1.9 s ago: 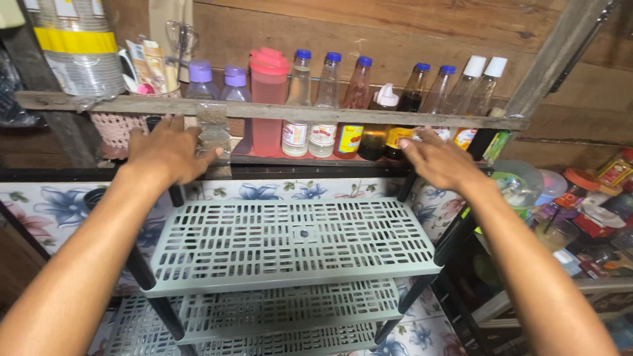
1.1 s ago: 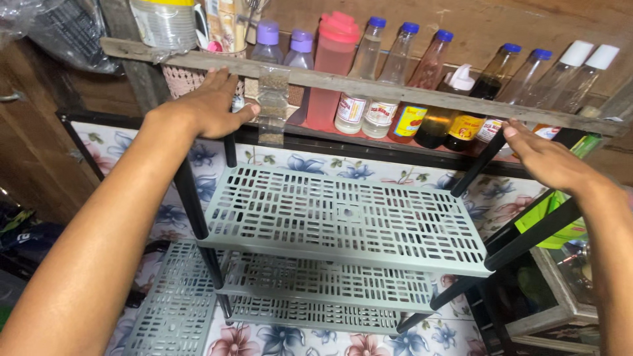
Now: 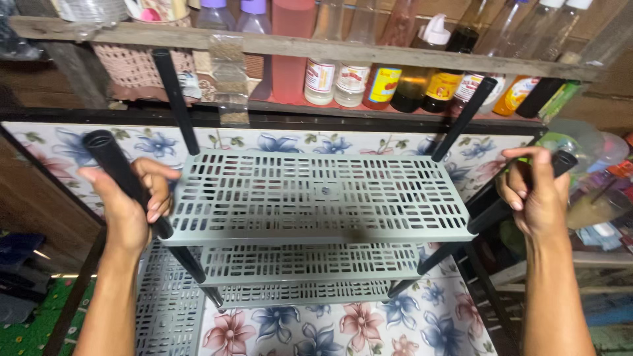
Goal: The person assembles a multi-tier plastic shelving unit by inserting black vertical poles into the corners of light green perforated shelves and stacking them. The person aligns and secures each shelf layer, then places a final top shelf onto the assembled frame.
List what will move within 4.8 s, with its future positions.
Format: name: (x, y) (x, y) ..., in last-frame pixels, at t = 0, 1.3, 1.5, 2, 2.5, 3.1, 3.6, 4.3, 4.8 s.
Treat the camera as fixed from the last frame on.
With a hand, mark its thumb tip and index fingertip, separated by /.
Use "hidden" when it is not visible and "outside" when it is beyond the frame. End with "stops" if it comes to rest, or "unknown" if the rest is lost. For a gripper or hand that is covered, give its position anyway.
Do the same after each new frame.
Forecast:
left hand: (83, 172)/(172, 181) (100, 141)/(109, 180) (108, 141)/(120, 183) (131, 133)/(92, 131) (198, 64)/(131, 50) (182, 68)/(179, 78) (191, 89)/(180, 93) (242, 181)/(208, 163) (263, 231)/(240, 196)
right hand: (551, 154)/(508, 162) (546, 146)/(542, 164) (545, 146)/(541, 167) (573, 150)/(574, 142) (472, 85)/(504, 69) (478, 77)/(474, 88) (473, 85)/(469, 95) (412, 187)/(443, 163) (394, 212)/(401, 191)

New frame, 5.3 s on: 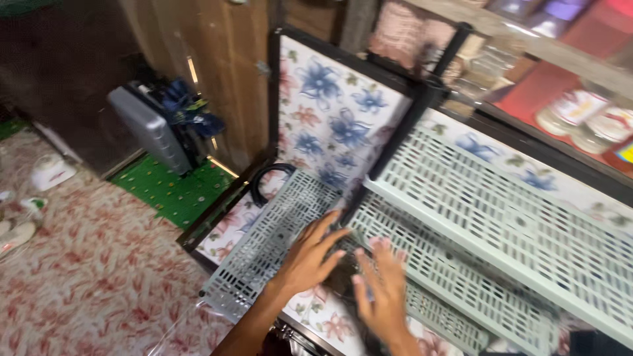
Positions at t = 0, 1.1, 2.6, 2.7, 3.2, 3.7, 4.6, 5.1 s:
light green perforated shelf panel: (271, 242) (279, 232) (428, 136) (500, 147) outside outside outside outside
left hand: (340, 254)/(345, 228) (269, 213)/(259, 203) (445, 284)/(468, 159) (522, 331)/(599, 226) (549, 167)/outside (610, 119)/outside (581, 147)/outside (413, 114)/(391, 72)
right hand: (359, 276)/(360, 252) (304, 234)/(309, 230) (436, 265)/(455, 203) (519, 271)/(537, 225) outside outside outside outside

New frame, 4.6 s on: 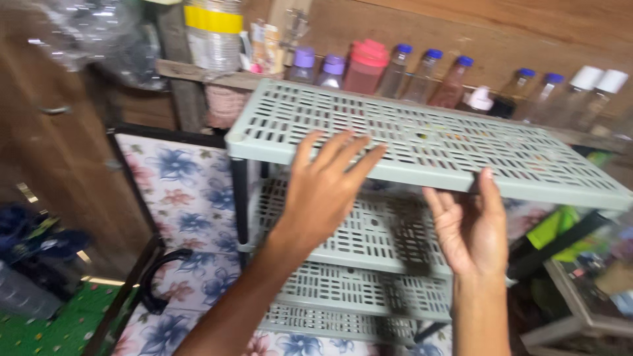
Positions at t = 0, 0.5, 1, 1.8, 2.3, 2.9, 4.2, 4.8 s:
light green perforated shelf panel: (423, 138) (430, 139) (430, 139) (430, 139) (424, 142) (416, 147) (419, 150) (430, 157)
left hand: (354, 177)/(381, 145) (234, 193)/(203, 166) (251, 194)/(230, 165) (261, 199)/(248, 170) (259, 183)/(246, 139) (254, 183)/(248, 141) (242, 176)/(253, 178) (247, 189)/(223, 140)
right hand: (489, 172)/(466, 160) (552, 253)/(587, 249) (549, 261)/(592, 249) (552, 258)/(557, 254) (429, 201)/(450, 168) (287, 187)/(281, 149) (290, 186)/(268, 151) (289, 191)/(269, 154)

